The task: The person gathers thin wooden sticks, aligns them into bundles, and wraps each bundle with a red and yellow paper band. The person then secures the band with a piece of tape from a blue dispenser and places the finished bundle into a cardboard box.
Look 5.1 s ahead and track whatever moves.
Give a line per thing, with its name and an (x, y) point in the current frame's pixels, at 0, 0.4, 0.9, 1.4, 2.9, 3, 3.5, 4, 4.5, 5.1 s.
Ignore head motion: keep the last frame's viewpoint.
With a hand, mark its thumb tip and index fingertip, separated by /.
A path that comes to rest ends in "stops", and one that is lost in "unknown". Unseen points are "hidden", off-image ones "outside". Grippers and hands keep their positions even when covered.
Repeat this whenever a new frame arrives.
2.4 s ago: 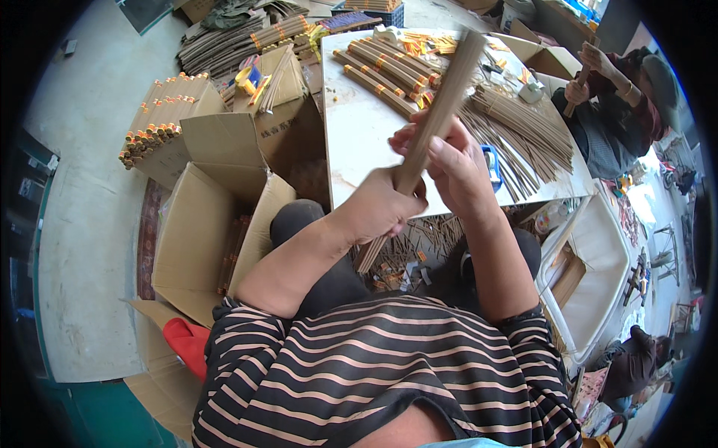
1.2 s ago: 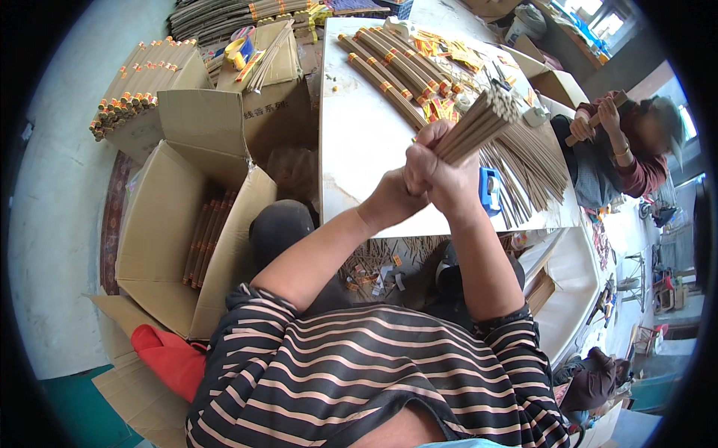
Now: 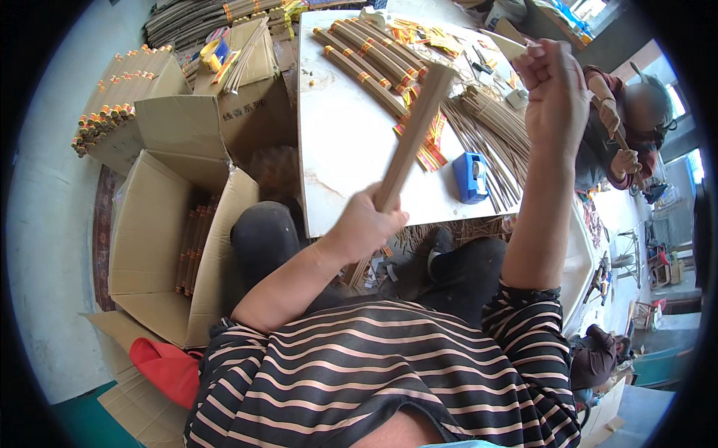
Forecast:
bundle of thin wooden sticks: (397, 174) (344, 154) (342, 153) (344, 151) (400, 236) (399, 237) (391, 225) (393, 223) (396, 230) (409, 253)
red and yellow paper band: hidden (422, 130) (422, 130) (427, 133) (394, 241) (393, 242) (392, 218) (396, 212) (393, 231) (405, 259)
left hand: (409, 214)/(396, 211) (372, 180)/(361, 179) (368, 177)/(359, 178) (369, 178)/(359, 177) (410, 263)/(406, 246) (410, 260)/(408, 247) (409, 253)/(411, 245) (412, 247)/(414, 239) (409, 254)/(400, 237) (406, 263)/(412, 271)
right hand: (537, 56)/(525, 63) (411, 148)/(423, 144) (418, 146)/(420, 149) (418, 135)/(424, 135) (401, 251)/(410, 254) (400, 249)/(407, 253) (396, 226)/(406, 237) (399, 220)/(409, 229) (398, 238)/(405, 244) (407, 267)/(412, 270)

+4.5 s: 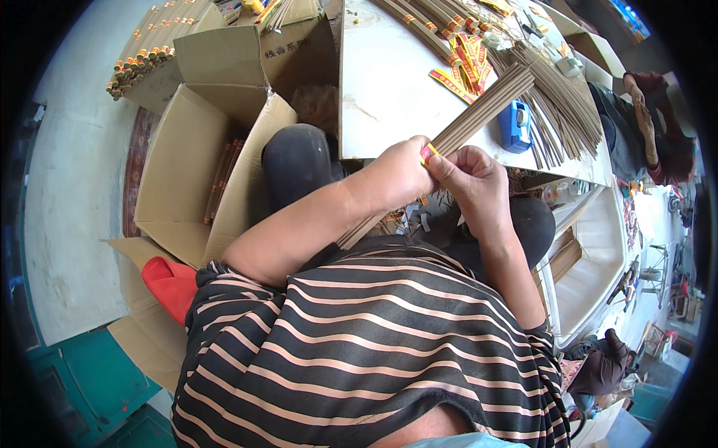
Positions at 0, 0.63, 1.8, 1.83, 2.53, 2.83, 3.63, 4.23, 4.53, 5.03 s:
bundle of thin wooden sticks: (432, 153) (443, 174) (439, 167) (440, 169) (450, 174) (460, 177) (484, 189) (485, 190) (479, 188) (464, 177)
red and yellow paper band: (429, 153) (437, 179) (436, 177) (437, 178) (441, 190) (442, 200) (449, 211) (451, 214) (450, 214) (444, 201)
left hand: (443, 182)/(436, 165) (438, 182)/(444, 197) (431, 174)/(431, 173) (432, 174)/(430, 168) (435, 182)/(447, 164) (437, 189)/(423, 138) (446, 196)/(422, 151) (447, 197)/(454, 217) (443, 192)/(451, 215) (434, 180)/(444, 191)
right hand: (432, 159)/(440, 169) (439, 188)/(445, 195) (435, 185)/(435, 195) (436, 186)/(434, 195) (443, 199)/(436, 188) (446, 209)/(434, 188) (456, 227)/(441, 181) (447, 231)/(447, 176) (453, 237)/(448, 149) (442, 215)/(456, 216)

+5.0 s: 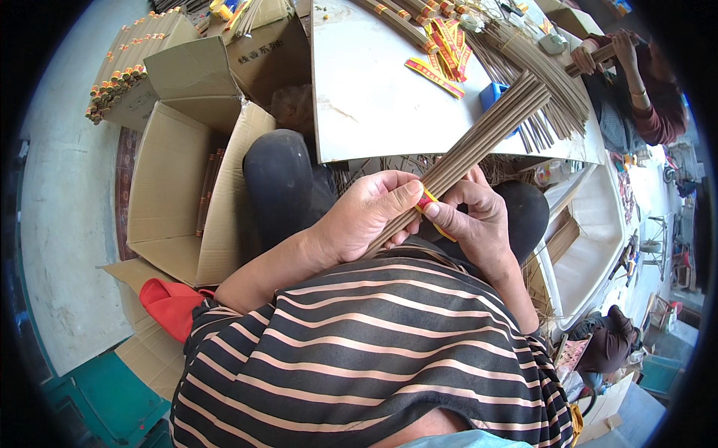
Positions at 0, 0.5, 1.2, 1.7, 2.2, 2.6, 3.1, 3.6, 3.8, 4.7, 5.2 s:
bundle of thin wooden sticks: (447, 174) (447, 173) (435, 166) (436, 166) (459, 180) (462, 180) (447, 177) (445, 172) (446, 169) (448, 151) (448, 147)
red and yellow paper band: (426, 202) (428, 202) (425, 183) (426, 185) (439, 205) (440, 205) (421, 192) (418, 188) (423, 187) (431, 170) (431, 166)
left hand: (414, 181)/(427, 190) (414, 182)/(426, 202) (419, 183)/(422, 195) (419, 184)/(416, 190) (429, 189)/(436, 221) (430, 188)/(437, 220) (421, 194)/(421, 216) (423, 205)/(427, 160) (423, 204)/(431, 152) (421, 184)/(429, 137) (432, 187)/(444, 131)
right hand: (425, 216)/(440, 216) (431, 210)/(447, 218) (425, 194)/(428, 198) (429, 195)/(416, 193) (445, 217)/(420, 180) (445, 212)/(424, 176) (432, 189)/(434, 179) (432, 180)/(433, 174) (436, 173)/(436, 169) (431, 170)/(435, 154) (437, 174)/(438, 141)

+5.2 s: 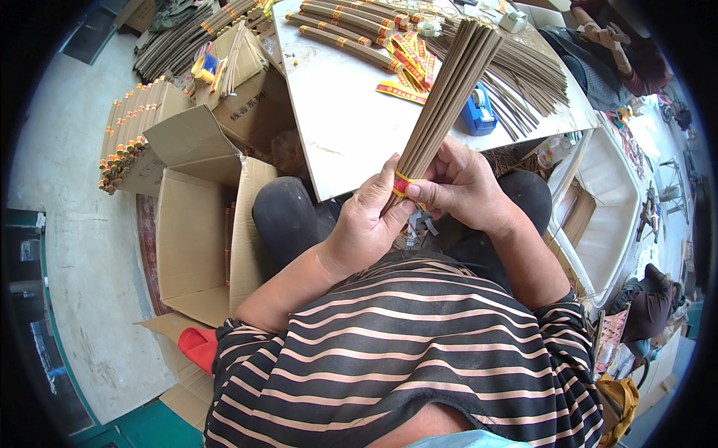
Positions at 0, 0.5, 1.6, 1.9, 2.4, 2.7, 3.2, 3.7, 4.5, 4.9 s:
bundle of thin wooden sticks: (415, 162) (417, 156) (453, 93) (461, 96) (462, 96) (462, 97) (457, 94) (444, 130) stops
red and yellow paper band: (404, 185) (400, 189) (455, 85) (468, 82) (468, 83) (469, 84) (458, 91) (444, 129) (445, 138) (448, 138)
piece of clear tape: hidden hidden hidden hidden (487, 128) (484, 136) (503, 127) (453, 131) (452, 140) hidden
left hand: (412, 203)/(406, 149) (400, 207)/(413, 163) (456, 88)/(459, 96) (474, 83)/(475, 90) (474, 83)/(474, 92) (474, 84)/(474, 92) (464, 93)/(471, 97) (460, 145)/(461, 140) (456, 159)/(462, 148) (441, 126)/(459, 145)
right hand: (408, 191)/(406, 159) (410, 196)/(408, 155) (479, 118)/(485, 125) (480, 116)/(483, 121) (491, 132)/(489, 135) (486, 135)/(486, 140) (511, 125)/(508, 133) (459, 136)/(460, 146) (454, 144)/(458, 150) (451, 147)/(457, 146)

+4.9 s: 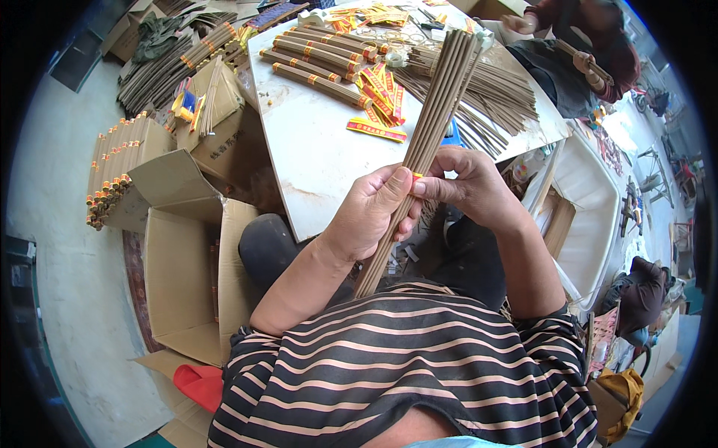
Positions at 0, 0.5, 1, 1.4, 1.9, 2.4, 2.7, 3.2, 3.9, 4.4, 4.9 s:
bundle of thin wooden sticks: (413, 171) (415, 167) (415, 165) (397, 160) (348, 145) (353, 154) (354, 150) (363, 172) (342, 157) (330, 166) (334, 165)
red and yellow paper band: (413, 179) (414, 184) (410, 184) (395, 173) (342, 122) (351, 137) (355, 141) (368, 177) (340, 161) hidden hidden
left hand: (404, 171)/(423, 185) (395, 165)/(425, 180) (387, 163)/(434, 181) (366, 152)/(425, 165) (327, 106)/(349, 115) (341, 116)/(358, 120) (344, 118)/(363, 121) (363, 160)/(374, 170) (373, 155)/(348, 147) (350, 142)/(337, 142) (350, 141)/(342, 133)
right hand: (416, 188)/(423, 184) (412, 189)/(432, 183) (419, 182)/(400, 169) (408, 161)/(391, 157) (374, 221)/(370, 186) (386, 275)/(337, 179) (389, 271)/(335, 186) (377, 189)/(365, 66) (342, 234)/(348, 205) (340, 230)/(346, 222) (351, 229)/(359, 220)

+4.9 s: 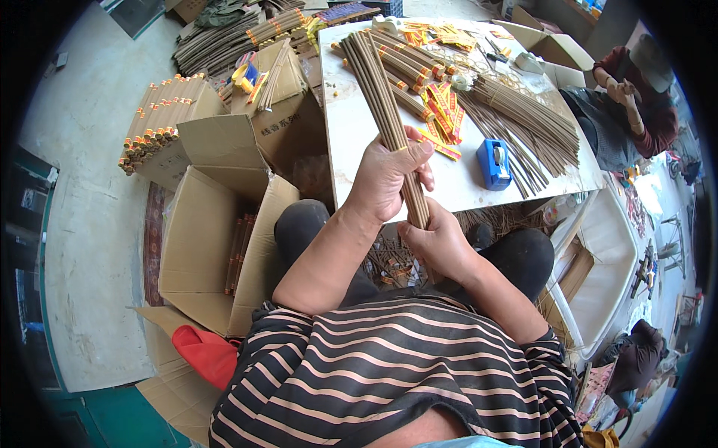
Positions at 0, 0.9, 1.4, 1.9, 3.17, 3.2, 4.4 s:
bundle of thin wooden sticks: (402, 162) (397, 190) (408, 183) (403, 166) (413, 115) stops
left hand: (426, 144)/(418, 135) (380, 90)/(379, 76) (419, 96)/(408, 70) (436, 129)/(400, 102) (444, 65)/(419, 43) (445, 65)/(420, 43) (433, 61)/(410, 37)
right hand: (401, 226)/(409, 220) (370, 204)/(390, 206) (374, 196)/(386, 192) (400, 185)/(408, 166) (382, 127)/(395, 103) (383, 128)/(396, 103) (377, 136)/(388, 109)

